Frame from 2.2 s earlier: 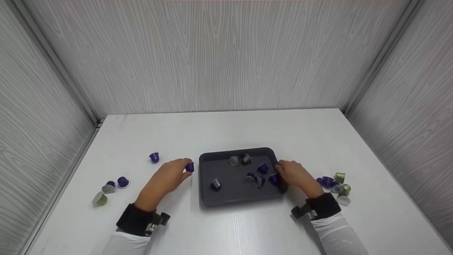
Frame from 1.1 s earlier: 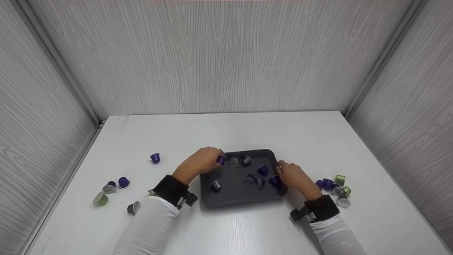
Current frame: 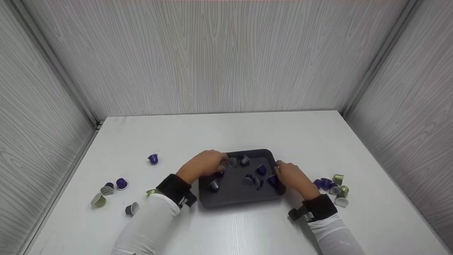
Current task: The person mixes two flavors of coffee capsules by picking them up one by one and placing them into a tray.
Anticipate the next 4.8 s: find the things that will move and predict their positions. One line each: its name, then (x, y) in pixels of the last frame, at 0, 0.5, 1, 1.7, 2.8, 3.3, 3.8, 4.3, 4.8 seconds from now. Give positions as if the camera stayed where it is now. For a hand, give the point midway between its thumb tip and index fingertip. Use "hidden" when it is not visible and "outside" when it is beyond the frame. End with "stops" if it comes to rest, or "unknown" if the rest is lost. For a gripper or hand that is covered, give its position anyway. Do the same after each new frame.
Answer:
green coffee capsule: (151, 193) (151, 193) (151, 193) (151, 193) (151, 188) (152, 185) (159, 176) (174, 168) (188, 162)
left hand: (222, 162) (211, 158) (197, 159) (171, 169) (153, 184) (150, 183) (160, 175) (175, 166) (191, 161)

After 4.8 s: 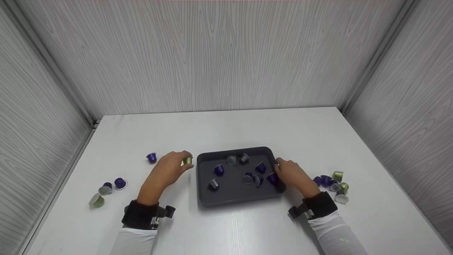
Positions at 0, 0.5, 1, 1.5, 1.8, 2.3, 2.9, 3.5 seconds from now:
green coffee capsule: (187, 161) (203, 163) (220, 172) (224, 182) (224, 188) (227, 193) stops
left hand: (190, 160) (205, 161) (219, 170) (225, 179) (223, 184) (222, 179) (214, 173) (193, 173)

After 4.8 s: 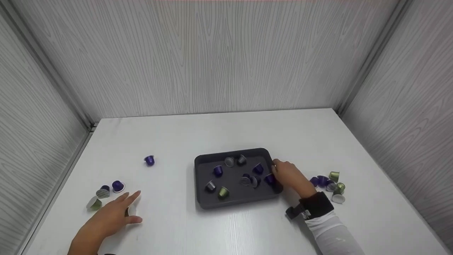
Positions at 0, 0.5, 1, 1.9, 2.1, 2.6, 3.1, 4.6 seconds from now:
dark gray coffee capsule: (127, 212) (130, 210) (136, 202) (166, 180) (172, 175) (185, 168) (196, 161) (222, 178)
left hand: (139, 202) (132, 208) (138, 199) (166, 177) (172, 173) (185, 165) (196, 160) (222, 174)

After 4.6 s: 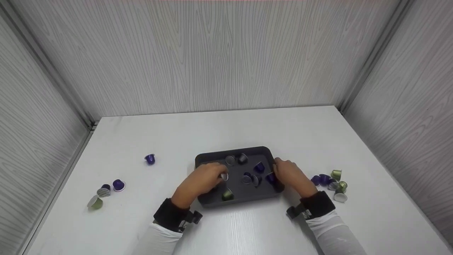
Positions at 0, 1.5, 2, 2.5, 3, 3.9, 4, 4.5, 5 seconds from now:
left hand: (223, 173) (208, 159) (194, 157) (196, 163) stops
right hand: (272, 163) (272, 163) (271, 163) (272, 162) (271, 162) (277, 157) (280, 158) (296, 155) (305, 166)

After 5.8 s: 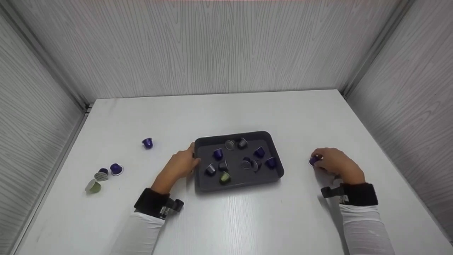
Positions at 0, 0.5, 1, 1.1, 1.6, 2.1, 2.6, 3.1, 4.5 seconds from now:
purple coffee capsule: (316, 159) (312, 155) (291, 157) (286, 156) (263, 161) (255, 173) stops
right hand: (310, 158) (307, 153) (286, 155) (281, 155) (258, 158) (251, 167) (254, 161) (265, 155) (302, 154)

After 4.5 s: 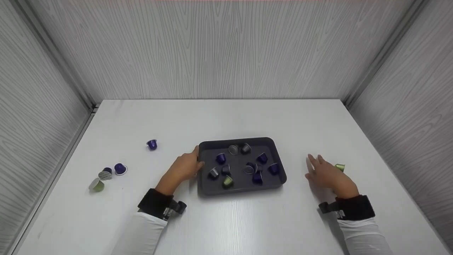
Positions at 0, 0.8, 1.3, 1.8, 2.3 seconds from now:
purple coffee capsule: hidden (314, 167) (306, 163) (287, 157) (264, 157)
right hand: (304, 161) (311, 165) (300, 162) (281, 157) (259, 155)

